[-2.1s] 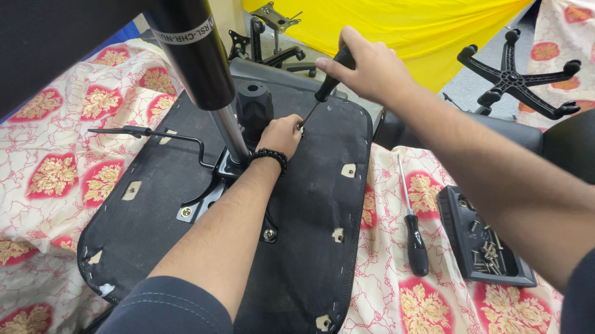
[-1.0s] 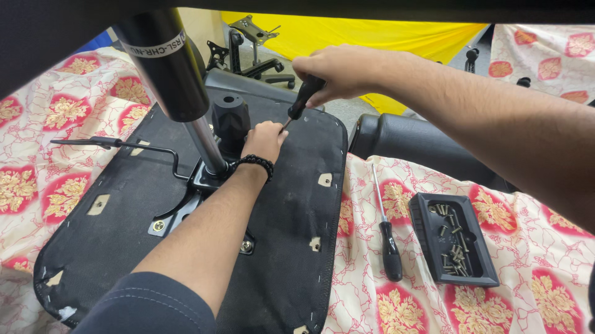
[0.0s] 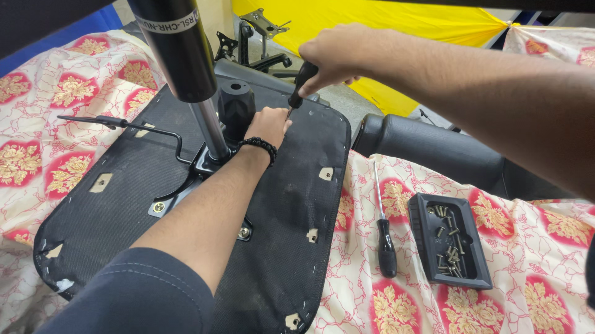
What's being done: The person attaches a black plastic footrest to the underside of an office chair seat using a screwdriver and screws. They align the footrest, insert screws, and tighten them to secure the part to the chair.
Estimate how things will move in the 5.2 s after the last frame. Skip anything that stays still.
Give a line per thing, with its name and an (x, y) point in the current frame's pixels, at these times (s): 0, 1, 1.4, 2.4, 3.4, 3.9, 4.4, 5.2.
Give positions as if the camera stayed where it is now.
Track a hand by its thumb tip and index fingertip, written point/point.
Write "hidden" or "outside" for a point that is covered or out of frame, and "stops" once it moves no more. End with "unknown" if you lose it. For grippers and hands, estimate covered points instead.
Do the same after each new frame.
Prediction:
black-handled screwdriver: (297, 96) (292, 95) (298, 92) (295, 92) (299, 97) (302, 94) (312, 92) (308, 92)
left hand: (290, 120)/(285, 121) (276, 147)/(272, 138) (278, 147)/(275, 140) (311, 195)/(303, 179) (306, 209)/(300, 190) stops
right hand: (310, 96)/(330, 74) (309, 93)/(310, 70) (297, 84)/(325, 76) (311, 91)/(305, 75) (321, 94)/(319, 79) (321, 101)/(317, 76) (314, 94)/(336, 89) (310, 86)/(330, 80)

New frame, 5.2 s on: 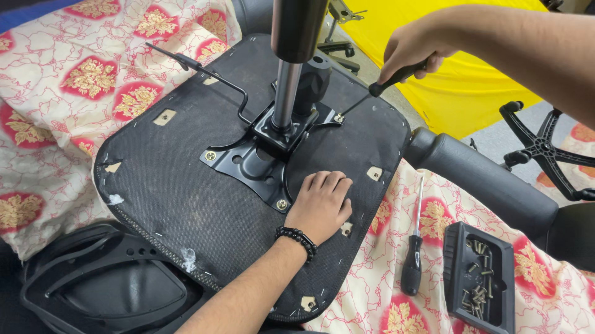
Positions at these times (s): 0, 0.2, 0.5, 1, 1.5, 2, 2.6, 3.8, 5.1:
right hand: (380, 84)/(402, 83) (394, 94)/(387, 79) (378, 89)/(384, 77) (389, 88)/(381, 72) (380, 88)/(403, 84) (385, 92)/(395, 85) (396, 95)/(397, 79) (380, 81)/(390, 68) (371, 74)/(386, 80)

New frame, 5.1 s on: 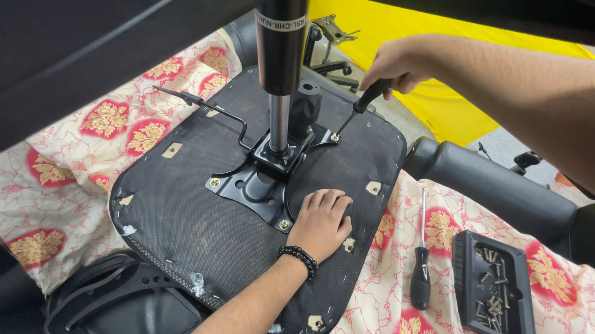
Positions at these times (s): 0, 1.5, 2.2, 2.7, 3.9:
right hand: (359, 90)/(375, 94) (364, 112)/(364, 86) (370, 110)/(371, 87) (363, 95)/(379, 83) (377, 106)/(394, 100)

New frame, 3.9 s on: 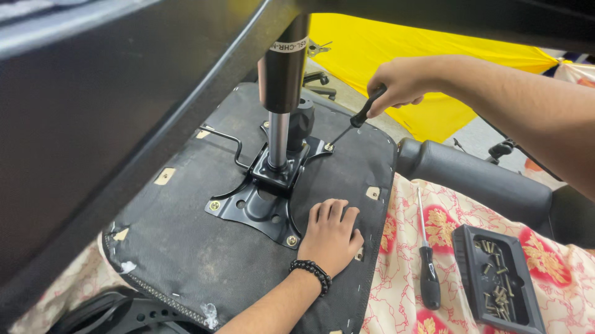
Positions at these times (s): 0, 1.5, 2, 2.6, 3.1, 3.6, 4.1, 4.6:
black-handled screwdriver: (359, 119) (346, 118) (352, 119) (349, 115) (344, 113) (349, 112) (349, 119) (352, 123)
right hand: (372, 118)/(386, 110) (346, 107)/(361, 93) (360, 110)/(381, 101) (354, 108)/(355, 82) (335, 89)/(353, 80) (355, 103)/(365, 93) (364, 119)/(364, 102) (364, 126)/(359, 107)

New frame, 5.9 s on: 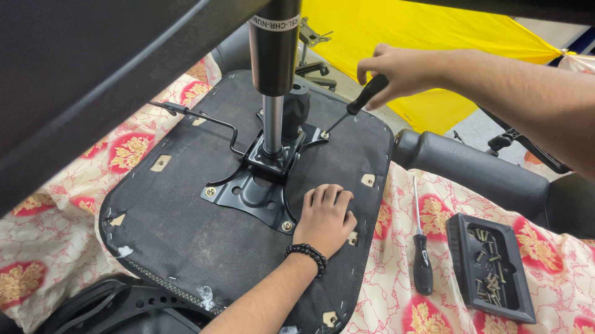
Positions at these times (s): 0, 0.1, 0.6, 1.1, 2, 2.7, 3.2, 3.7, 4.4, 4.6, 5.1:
right hand: (371, 110)/(365, 85) (378, 110)/(368, 97) (367, 86)/(383, 85) (359, 98)/(358, 84) (354, 87)/(377, 85) (357, 97)/(357, 84) (368, 107)/(362, 89) (347, 87)/(364, 69) (362, 102)/(370, 99) (360, 109)/(358, 88) (353, 91)/(373, 88)

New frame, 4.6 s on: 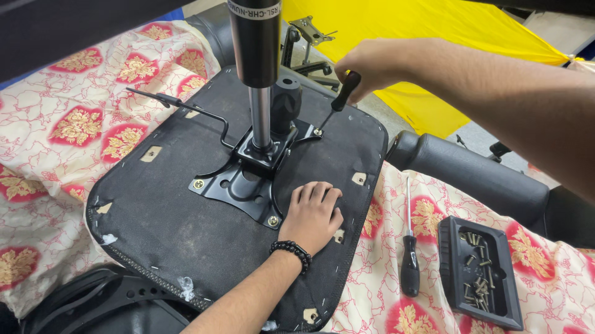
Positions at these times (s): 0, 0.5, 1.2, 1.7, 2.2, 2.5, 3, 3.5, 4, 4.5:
black-handled screwdriver: (338, 103) (342, 101) (340, 99) (345, 103) (341, 105) (342, 103) (345, 106) (356, 108) (349, 109) (338, 106)
right hand: (351, 106)/(351, 85) (346, 88)/(366, 85) (340, 79)/(358, 82) (366, 105)/(367, 89) (354, 108)/(354, 85) (354, 102)/(354, 91) (372, 104)/(360, 90) (362, 99)/(376, 105) (361, 108)/(380, 105) (360, 108)/(350, 95)

